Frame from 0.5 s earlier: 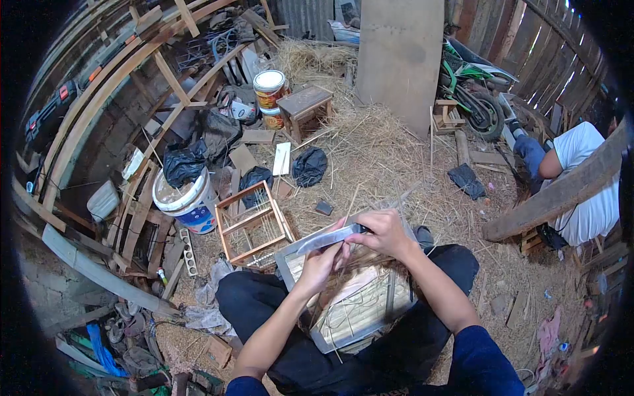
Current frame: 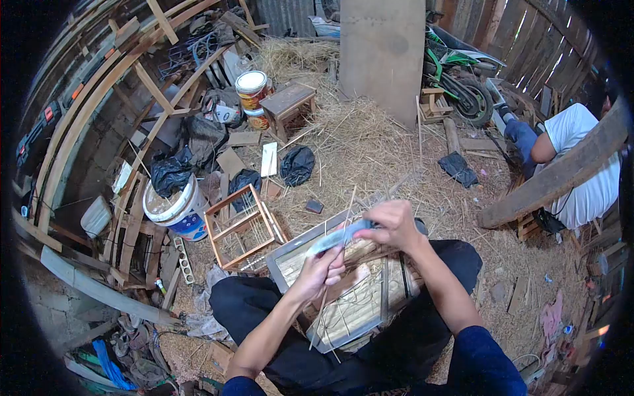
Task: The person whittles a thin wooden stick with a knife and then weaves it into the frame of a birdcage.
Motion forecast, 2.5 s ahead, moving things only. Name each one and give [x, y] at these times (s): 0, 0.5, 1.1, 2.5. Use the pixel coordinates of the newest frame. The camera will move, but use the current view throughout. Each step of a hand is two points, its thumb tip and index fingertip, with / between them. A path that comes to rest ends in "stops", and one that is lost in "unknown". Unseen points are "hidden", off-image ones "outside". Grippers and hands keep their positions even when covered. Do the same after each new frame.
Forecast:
knife with black handle: [343, 235] [366, 192] [319, 237] [327, 234]
thin wooden stick: [333, 269] [316, 269] [323, 259] [326, 258]
left hand: [338, 244]/[344, 230] [319, 245]/[324, 224] [331, 240]/[328, 216] [334, 239]/[335, 222]
right hand: [357, 234]/[369, 220] [376, 201]/[390, 197] [333, 239]/[349, 227] [341, 234]/[355, 219]

